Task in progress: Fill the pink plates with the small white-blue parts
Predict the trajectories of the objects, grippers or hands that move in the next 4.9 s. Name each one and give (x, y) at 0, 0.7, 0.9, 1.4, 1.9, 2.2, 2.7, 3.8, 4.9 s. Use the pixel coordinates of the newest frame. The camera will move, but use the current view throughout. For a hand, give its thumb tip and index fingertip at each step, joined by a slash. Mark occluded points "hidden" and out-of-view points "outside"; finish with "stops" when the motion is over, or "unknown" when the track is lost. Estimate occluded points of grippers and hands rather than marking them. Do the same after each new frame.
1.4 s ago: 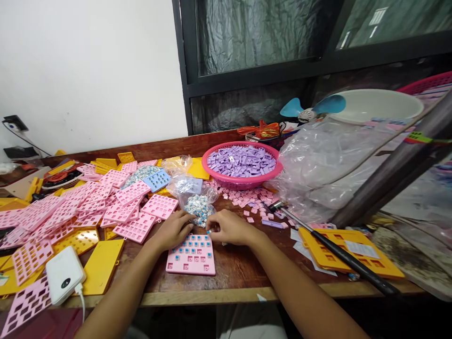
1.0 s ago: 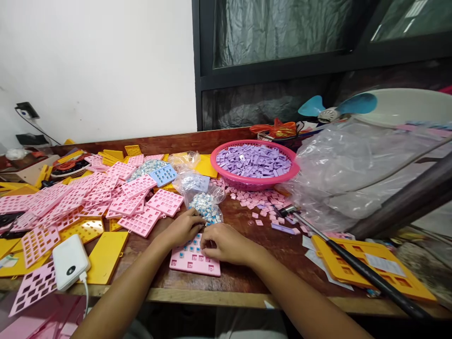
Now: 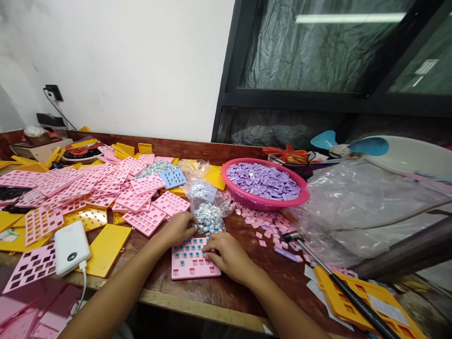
pink plate with square holes: (195, 259) (193, 254) (194, 256) (195, 256) (193, 256) (194, 255) (194, 257) (194, 258) (209, 276)
left hand: (193, 229)/(197, 227) (193, 260)/(199, 265) (196, 259)/(201, 267) (195, 260)/(198, 268) (196, 259)/(198, 265) (196, 262)/(197, 262) (196, 270)/(199, 267) (191, 286)/(190, 266) (210, 234)/(208, 235)
right hand: (206, 254)/(203, 257) (207, 261)/(209, 266) (208, 252)/(210, 259) (231, 246)/(233, 246) (206, 264)/(208, 259) (206, 262)/(204, 262) (206, 262)/(205, 265) (216, 240)/(220, 243) (233, 254)/(224, 242)

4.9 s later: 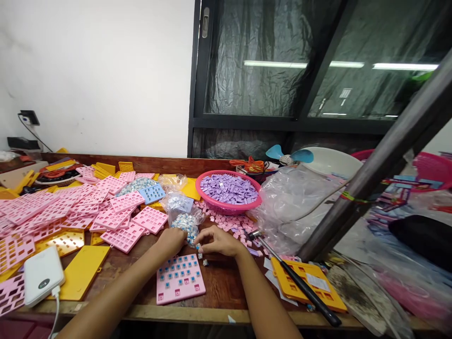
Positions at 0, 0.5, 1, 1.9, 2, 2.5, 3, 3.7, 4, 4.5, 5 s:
left hand: (185, 241)/(183, 243) (157, 278)/(163, 277) (157, 297)/(164, 299) (160, 277)/(163, 277) (166, 256)/(169, 255) (178, 240)/(183, 236) (171, 236)/(176, 233) (180, 248)/(184, 244) (176, 279)/(185, 274) (171, 299)/(179, 289) (172, 295)/(179, 293)
right hand: (199, 254)/(194, 246) (188, 265)/(184, 263) (184, 282)/(178, 280) (189, 285)/(182, 282) (204, 271)/(197, 266) (206, 267)/(202, 263) (199, 278)/(197, 276) (196, 290)/(192, 284) (196, 290)/(192, 283) (194, 289)/(190, 288) (197, 290)/(191, 294)

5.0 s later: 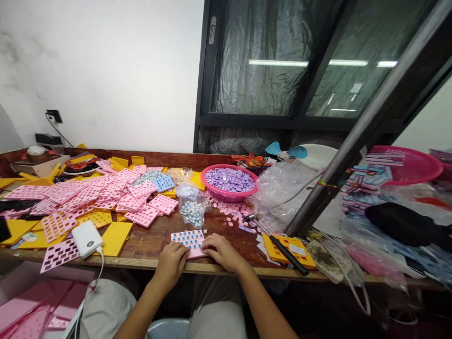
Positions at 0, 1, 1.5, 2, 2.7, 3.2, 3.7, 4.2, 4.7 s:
pink plate with square holes: (189, 244) (190, 245) (232, 249) (252, 247) stops
pink plate with square holes: (143, 216) (143, 216) (143, 216) (142, 215) (169, 223) (179, 236) (188, 243) (193, 246) (192, 247)
left hand: (187, 253)/(192, 253) (183, 259)/(178, 239) (223, 283)/(225, 259) (155, 220)/(153, 212) (156, 233)/(166, 229) (170, 246)/(182, 240) (182, 262)/(184, 251) (194, 212)/(195, 204) (186, 206)/(190, 203)
right hand: (205, 251)/(201, 253) (205, 262)/(204, 242) (226, 247)/(229, 238) (211, 234)/(207, 229) (194, 217)/(191, 218) (195, 211)/(195, 212) (198, 210)/(197, 210) (205, 218)/(202, 219) (198, 228)/(194, 230)

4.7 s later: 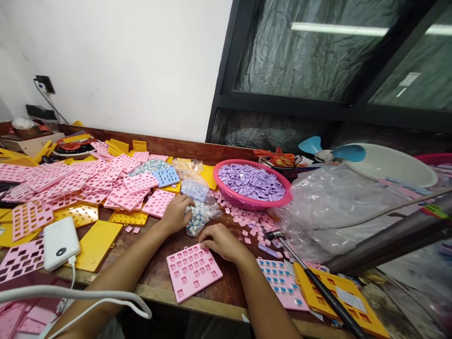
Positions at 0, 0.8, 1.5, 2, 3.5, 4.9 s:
pink plate with square holes: (194, 271) (191, 267) (180, 260) (181, 261) stops
left hand: (191, 211)/(196, 207) (192, 221)/(195, 219) (190, 211)/(191, 212) (163, 242)/(172, 244) (166, 241)/(169, 244) (164, 242)/(165, 247)
right hand: (204, 243)/(198, 246) (200, 243)/(198, 245) (188, 229)/(184, 228) (192, 229)/(188, 226) (188, 244)/(184, 245) (206, 214)/(206, 206)

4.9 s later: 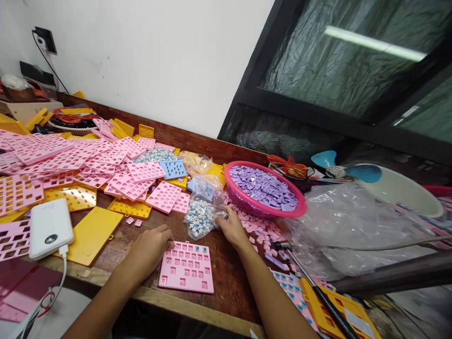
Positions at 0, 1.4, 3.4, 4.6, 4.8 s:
pink plate with square holes: (186, 266) (184, 270) (192, 274) stops
clear plastic parts bag: (205, 209) (216, 201) (241, 194) (209, 194) (211, 192)
left hand: (170, 241)/(170, 247) (169, 241)/(169, 247) (178, 246)/(177, 256) (205, 205)/(203, 197) (205, 205)/(204, 198)
right hand: (215, 215)/(216, 206) (225, 211)/(225, 209) (243, 207)/(250, 208) (226, 209)/(223, 200) (229, 207)/(219, 206)

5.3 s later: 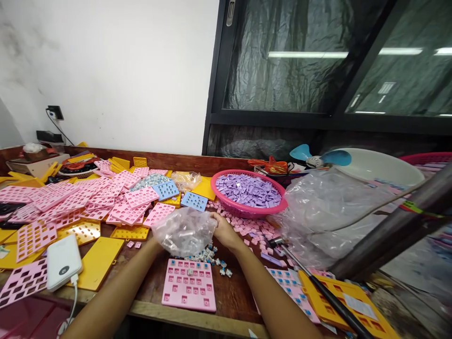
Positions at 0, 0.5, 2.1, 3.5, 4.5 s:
clear plastic parts bag: (185, 232) (182, 209) (185, 204) hidden hidden

